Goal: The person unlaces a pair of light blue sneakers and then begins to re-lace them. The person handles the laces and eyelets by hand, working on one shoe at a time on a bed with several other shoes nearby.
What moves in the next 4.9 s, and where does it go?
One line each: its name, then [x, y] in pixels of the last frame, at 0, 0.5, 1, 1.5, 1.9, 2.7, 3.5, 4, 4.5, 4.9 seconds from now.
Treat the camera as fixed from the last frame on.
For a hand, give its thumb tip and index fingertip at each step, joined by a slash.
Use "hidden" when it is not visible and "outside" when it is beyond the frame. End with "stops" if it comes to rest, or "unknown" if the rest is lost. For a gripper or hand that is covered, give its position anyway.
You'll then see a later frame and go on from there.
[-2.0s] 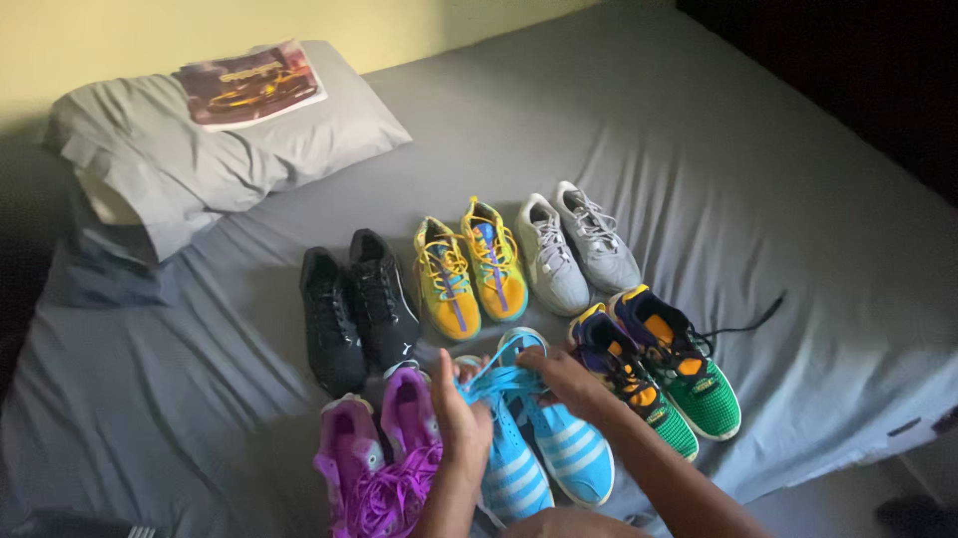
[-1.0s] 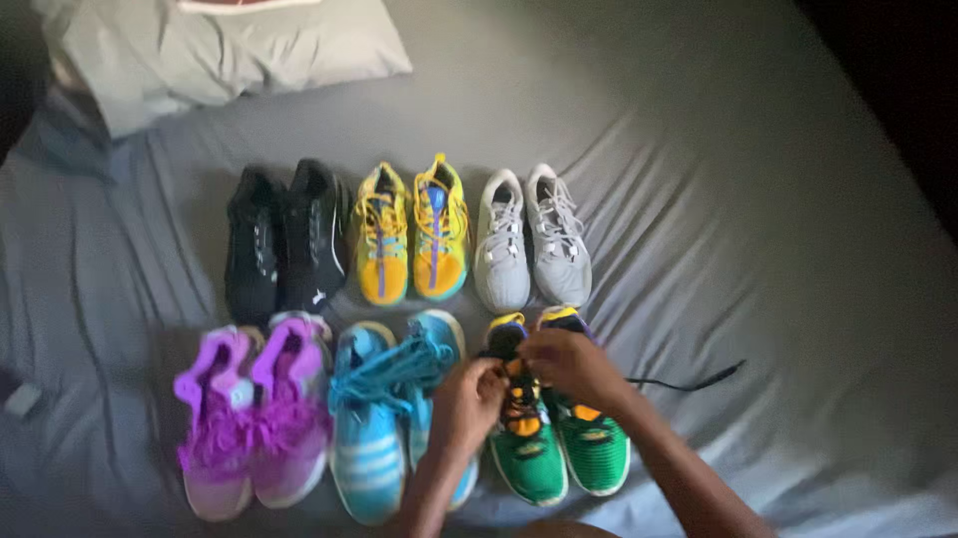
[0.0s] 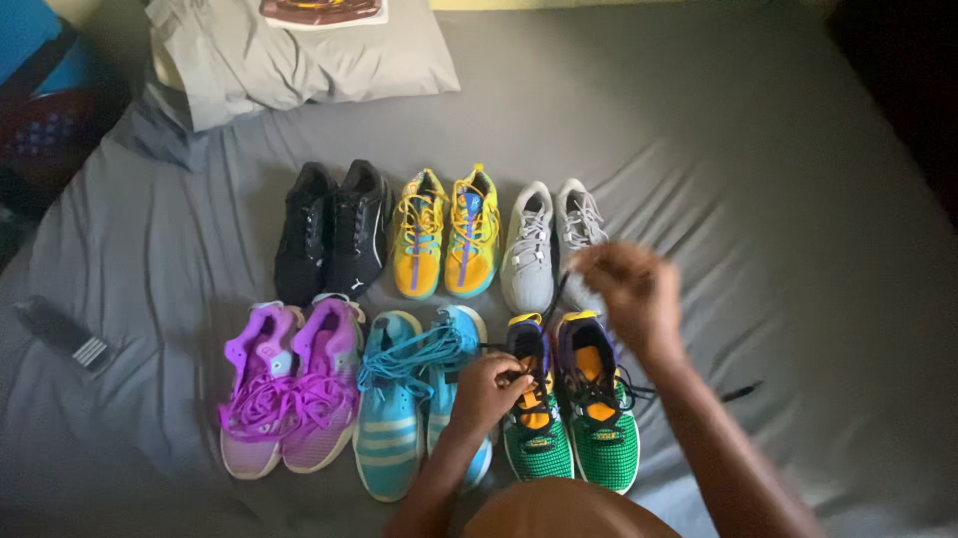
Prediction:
black shoelace: [545, 332] [557, 302] [525, 375] [526, 382] [524, 387] [551, 315] [516, 389] [518, 396] [519, 407] [512, 394]
left hand: [528, 380]/[519, 371] [520, 377]/[518, 367] [513, 362]/[517, 361] [505, 358]/[505, 354] [511, 381]/[503, 368] [519, 375]/[505, 376] [525, 405]/[483, 320] [546, 415]/[508, 358] [540, 403]/[526, 371] [541, 408]/[501, 362]
right hand: [587, 270]/[577, 263] [620, 207]/[617, 202] [539, 376]/[542, 358] [541, 367]/[535, 360] [537, 373]/[529, 365] [632, 193]/[630, 185] [523, 395]/[522, 384] [521, 420]/[525, 408] [548, 455]/[526, 447] [566, 408]/[525, 399]

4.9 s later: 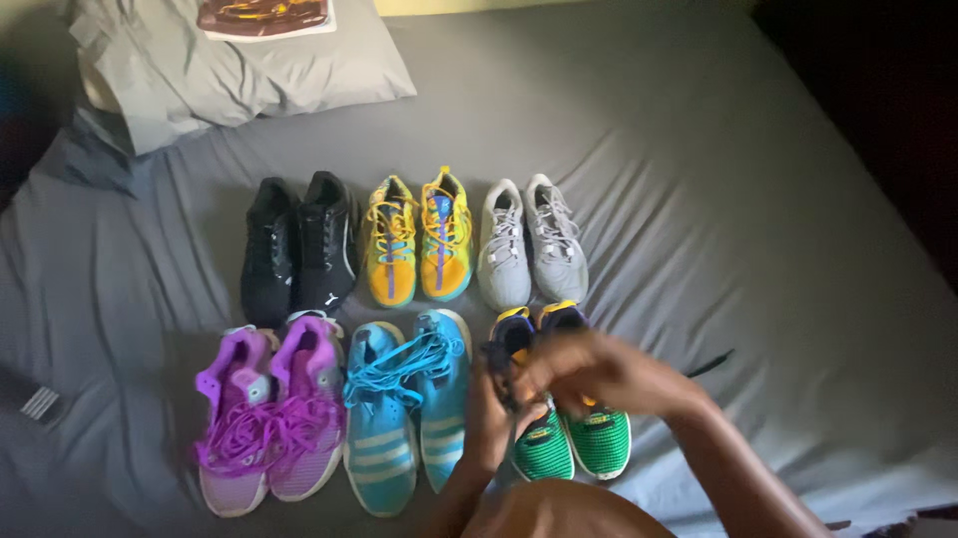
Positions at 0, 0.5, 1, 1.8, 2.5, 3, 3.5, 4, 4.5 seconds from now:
black shoelace: [513, 393] [533, 366] [530, 372] [525, 400] [523, 394] [501, 354] [521, 404] stops
left hand: [538, 403]/[494, 360] [522, 381]/[521, 371] [518, 372]/[505, 393] [531, 380]/[528, 382] [543, 413]/[530, 374] [520, 366]/[520, 359] [506, 381]/[492, 359] [538, 427]/[499, 345] [537, 419]/[498, 347]
right hand: [567, 402]/[525, 396] [532, 356]/[524, 349] [535, 370]/[537, 368] [566, 339]/[572, 306] [510, 392]/[506, 394] [484, 307]/[479, 318] [532, 394]/[528, 393] [538, 409]/[538, 405] [527, 413]/[532, 405]

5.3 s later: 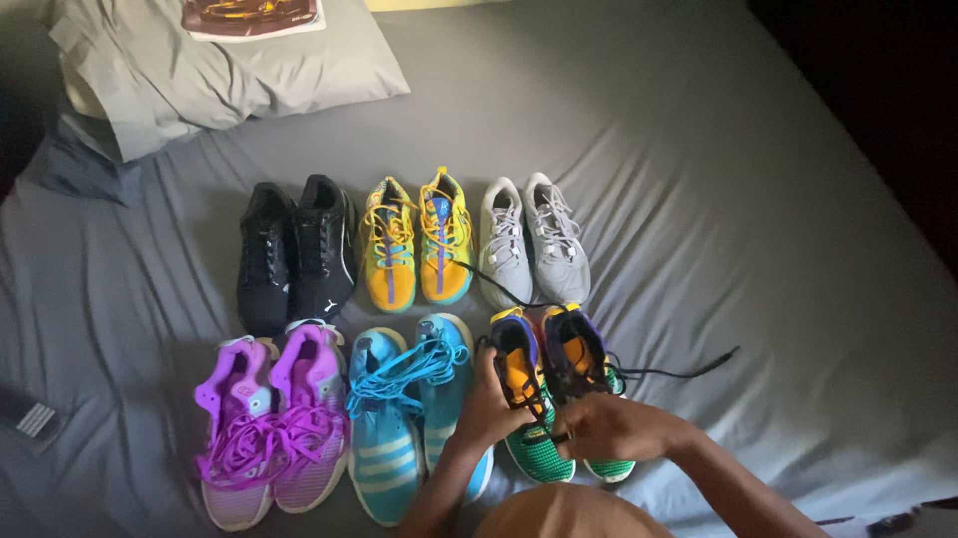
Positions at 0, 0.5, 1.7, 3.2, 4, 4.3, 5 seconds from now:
black shoelace: [537, 412] [537, 415] [546, 395] [529, 401] [543, 420] [551, 419] [529, 455]
left hand: [532, 410]/[491, 345] [534, 408]/[496, 345] [533, 412]/[502, 348] [527, 393]/[526, 392] [551, 426]/[553, 442] [556, 441]/[571, 443] [536, 459]/[517, 483]
right hand: [556, 448]/[562, 451] [558, 443]/[546, 452] [611, 388]/[626, 417] [528, 367]/[523, 352] [515, 368]/[524, 358] stops

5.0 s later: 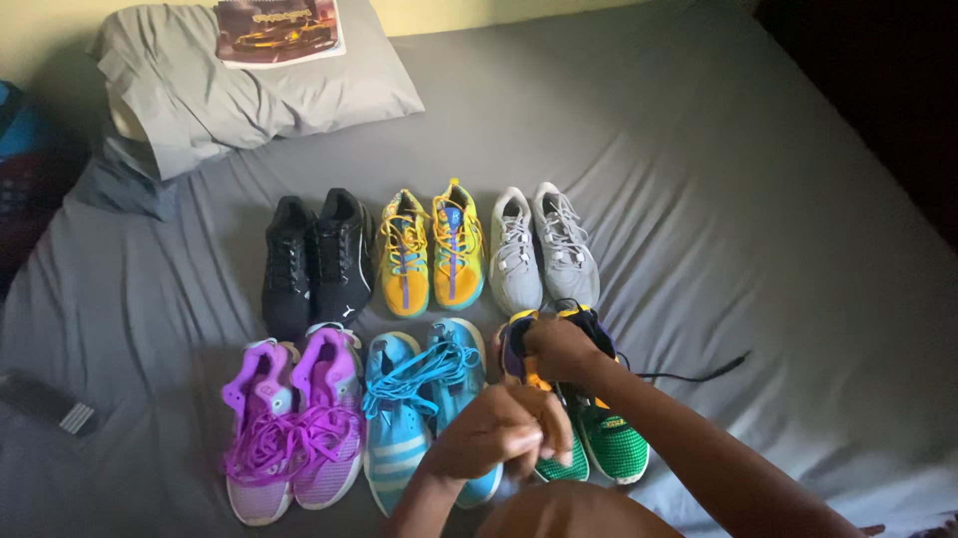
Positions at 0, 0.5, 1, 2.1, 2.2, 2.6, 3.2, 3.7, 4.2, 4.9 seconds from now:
black shoelace: [530, 433] [532, 402] [540, 410] [577, 427] [578, 424] [595, 427] [548, 390] [551, 381] [557, 375] [556, 362]
left hand: [536, 435]/[520, 462] [531, 409]/[522, 369] [551, 432]/[522, 348] [546, 425]/[521, 343] [546, 427]/[521, 343] [547, 428]/[523, 345] [539, 396]/[537, 385] [548, 396]/[539, 397] [548, 368]/[566, 393] [557, 358]/[574, 364]
right hand: [529, 367]/[531, 356] [547, 391]/[550, 389] [553, 414]/[547, 403] [634, 484]/[601, 476] [640, 466]/[609, 462] [661, 451]/[651, 468] [524, 310]/[510, 301] [559, 402]/[564, 397] [555, 398]/[562, 397] [553, 404]/[557, 393]

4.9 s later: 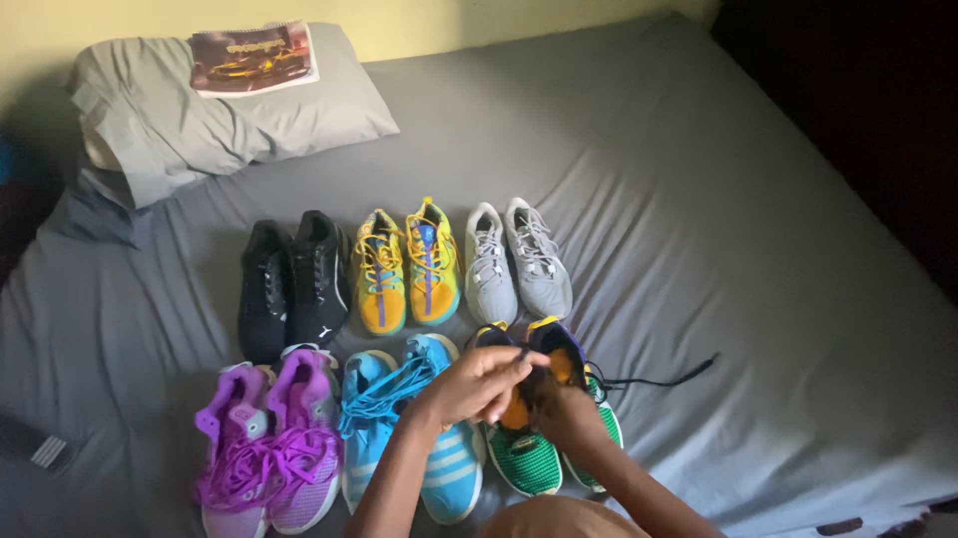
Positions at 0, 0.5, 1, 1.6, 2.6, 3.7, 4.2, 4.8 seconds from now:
black shoelace: [528, 374] [507, 380] [502, 370] [519, 396] [517, 435] [508, 398] [500, 382] [531, 409]
left hand: [524, 370]/[543, 375] [527, 394]/[520, 388] [511, 385]/[498, 381] [506, 446]/[508, 392] [514, 436]/[499, 382] [497, 391]/[500, 417] [493, 414]/[489, 400] [533, 444]/[531, 433]
right hand: [529, 416]/[533, 405] [512, 356]/[504, 353] [533, 340]/[531, 325] [528, 432]/[524, 428] [520, 476]/[531, 475] [512, 368]/[525, 371] [503, 338]/[497, 333] [541, 426]/[547, 432]

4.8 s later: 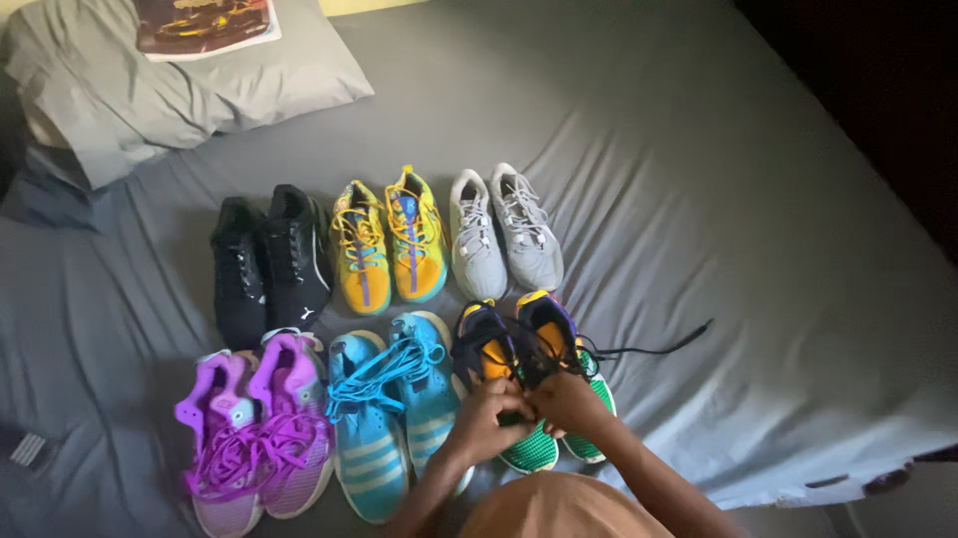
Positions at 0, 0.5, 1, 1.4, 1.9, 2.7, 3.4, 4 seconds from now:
black shoelace: [524, 392] [525, 409] [517, 379] [499, 398] [511, 373] [514, 404] [516, 419] [518, 420]
left hand: [527, 428]/[524, 417] [530, 404]/[532, 405] [502, 371]/[521, 396] [525, 371]/[525, 390] [499, 330]/[504, 338] [492, 433]/[497, 414] [498, 427]/[500, 396] [514, 430]/[504, 397]
right hand: [534, 407]/[540, 412] [534, 446]/[530, 451] [533, 382]/[524, 376] [529, 372]/[523, 349] [537, 385]/[539, 389] [534, 430]/[518, 421] [535, 448]/[525, 440] [536, 448]/[536, 446]

